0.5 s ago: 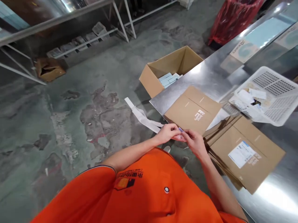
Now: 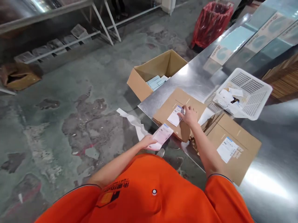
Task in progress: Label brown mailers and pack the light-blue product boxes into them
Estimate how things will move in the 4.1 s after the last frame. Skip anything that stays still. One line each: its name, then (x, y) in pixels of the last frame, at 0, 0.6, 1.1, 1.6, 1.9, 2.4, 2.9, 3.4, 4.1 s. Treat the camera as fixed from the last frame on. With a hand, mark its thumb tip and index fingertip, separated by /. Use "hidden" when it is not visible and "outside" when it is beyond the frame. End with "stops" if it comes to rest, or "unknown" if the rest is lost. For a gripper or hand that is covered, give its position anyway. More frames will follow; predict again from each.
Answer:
strip of shipping labels on white backing: (161, 137) (159, 115) (163, 120) (177, 134) (176, 142) (168, 140) (154, 142) (161, 115) (174, 132)
flat brown cardboard mailer: (180, 113) (180, 113) (178, 114) (226, 144) (227, 147) (227, 147) (227, 147) (227, 147) hidden
flat brown cardboard mailer: hidden hidden hidden (180, 114) (180, 114) (180, 114) (180, 114) (179, 114) (228, 141)
white shipping label: (176, 116) (178, 116) (177, 117) (222, 146) (223, 147) (223, 147) (223, 147) (223, 147) hidden
white shipping label: hidden hidden hidden hidden (178, 140) (169, 136) (176, 117) (175, 118) (225, 143)
left hand: (158, 143)/(157, 142) (158, 120)/(160, 118) (156, 128)/(160, 126) (174, 143)/(176, 143) (170, 149)/(174, 150) (170, 134)/(166, 137) (152, 148)/(151, 149) (159, 121)/(159, 121) (170, 138)/(171, 140)
right hand: (181, 112)/(185, 108) (170, 122)/(174, 114) (192, 128)/(191, 129) (235, 157)/(246, 154) (185, 136)/(180, 127) (171, 136)/(170, 137) (179, 114)/(184, 105) (184, 121)/(190, 118) (245, 159)/(252, 157)

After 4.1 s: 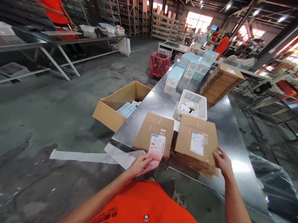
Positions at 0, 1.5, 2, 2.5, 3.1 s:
strip of shipping labels on white backing: (156, 151) (131, 147) (134, 139) (153, 152) (163, 160)
flat brown cardboard mailer: (155, 133) (155, 133) hidden hidden (207, 142)
white shipping label: hidden (154, 134) hidden hidden (203, 142)
left hand: (154, 158)/(156, 160) (133, 154)/(133, 153) (137, 146)/(136, 145) (153, 158)/(154, 159) (164, 170)/(164, 172)
right hand: (212, 150)/(215, 146) (147, 137)/(150, 129) unknown

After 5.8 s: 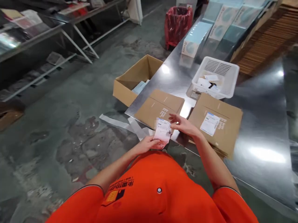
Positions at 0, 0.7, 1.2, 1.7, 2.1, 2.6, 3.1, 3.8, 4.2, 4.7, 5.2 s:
strip of shipping labels on white backing: (162, 133) (147, 128) (127, 133) (134, 125) (140, 118) (155, 130) (159, 135) (158, 131) (157, 133) (142, 129) (136, 123)
flat brown cardboard mailer: (160, 110) (160, 110) (160, 110) (160, 110) (160, 113) (210, 114) (216, 122) stops
white shipping label: hidden (150, 127) (157, 112) (160, 118) (158, 120) (208, 117) (213, 124) stops
white shipping label: hidden hidden hidden hidden hidden hidden (162, 129) (163, 130) (165, 118) (166, 114) (163, 111)
left hand: (161, 141)/(164, 141) (148, 124)/(145, 127) (130, 134)/(130, 134) unknown
right hand: (170, 126)/(169, 115) (149, 124)/(151, 127) (157, 109)/(162, 102) (150, 120)/(153, 112) (167, 132)/(169, 126) (223, 131)/(231, 126) (165, 129)/(164, 122) (161, 127)/(162, 128) (164, 111)/(166, 108) (155, 116)/(158, 109) (173, 114)/(181, 108)

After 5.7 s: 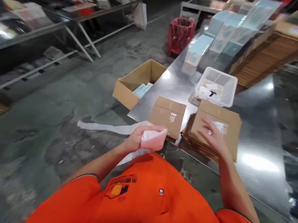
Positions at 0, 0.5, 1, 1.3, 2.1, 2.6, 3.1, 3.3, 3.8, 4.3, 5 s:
strip of shipping labels on white backing: (153, 138) (146, 141) (152, 147) (154, 148) (143, 136) (147, 121) (153, 128) (159, 135) (150, 139) (149, 138) (137, 127)
flat brown cardboard mailer: (167, 116) (167, 116) (167, 116) (167, 116) (167, 116) (163, 115) (209, 119) (214, 126) stops
white shipping label: hidden (150, 132) (155, 140) (157, 143) (164, 120) (161, 118) (206, 121) (213, 130) stops
white shipping label: hidden hidden hidden hidden hidden hidden hidden hidden (152, 136) (157, 124) (158, 117)
left hand: (156, 139)/(161, 133) (142, 136)/(140, 129) (155, 146)/(152, 134) (158, 142)/(152, 147) (141, 138)/(143, 138) (146, 125)/(146, 127) (153, 135)/(153, 137) (160, 142)/(160, 143) (150, 143)/(148, 129) (150, 139)/(149, 137) (137, 125)/(138, 127)
right hand: (198, 131)/(200, 120) (150, 139)/(148, 138) (156, 145)/(158, 145) (158, 144)/(160, 145) (157, 119)/(161, 112) (170, 120)/(176, 119) (226, 130)/(236, 125) (213, 129)/(223, 119) (152, 131)/(154, 133) (159, 117)/(160, 118) (149, 119)/(154, 112)

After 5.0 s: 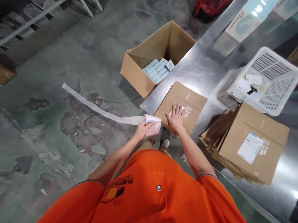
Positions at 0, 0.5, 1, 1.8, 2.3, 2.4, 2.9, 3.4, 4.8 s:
strip of shipping labels on white backing: (153, 125) (155, 120) (161, 132) (168, 154) (174, 148) (175, 147) (180, 142) (172, 137) (156, 131)
flat brown cardboard mailer: (181, 108) (180, 110) (255, 132) (267, 150) stops
flat brown cardboard mailer: hidden hidden (184, 112) (184, 112) (184, 112) (184, 112) (184, 112) (184, 112) (213, 114)
white shipping label: (176, 113) (174, 113) (245, 134) (258, 152) stops
white shipping label: hidden hidden hidden hidden hidden hidden hidden (180, 119) (208, 118)
left hand: (154, 124)/(154, 124) (159, 120)/(158, 120) (164, 137)/(162, 134) (168, 159)/(167, 140) unknown
right hand: (166, 115)/(173, 106) (188, 125)/(195, 121) (277, 163)/(285, 153) (177, 142)/(178, 140) (179, 138)/(182, 137) (179, 138)/(182, 136) (183, 141)/(184, 144) (186, 115)/(186, 114) (239, 144)/(246, 135)

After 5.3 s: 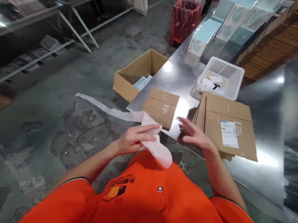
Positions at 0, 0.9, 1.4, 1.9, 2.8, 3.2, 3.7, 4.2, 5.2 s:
strip of shipping labels on white backing: (154, 140) (140, 125) (135, 131) (139, 139) (145, 128) (150, 132) (142, 134) (144, 115) (152, 130)
flat brown cardboard mailer: (161, 108) (161, 108) (161, 108) (161, 108) (161, 108) (161, 108) (161, 108) (158, 106) (221, 120)
white shipping label: hidden hidden hidden hidden (143, 124) (154, 116) (154, 111) (154, 108) (218, 122)
left hand: (147, 139)/(154, 141) (137, 126)/(140, 128) (132, 128)/(132, 119) (139, 133)/(135, 116) unknown
right hand: (186, 138)/(183, 122) (152, 127)/(152, 121) (143, 127)/(140, 122) (140, 128)/(139, 126) (148, 127)/(150, 130) (158, 115)/(159, 116) (154, 110)/(157, 105) (167, 117)/(172, 114) (159, 122)/(162, 126)

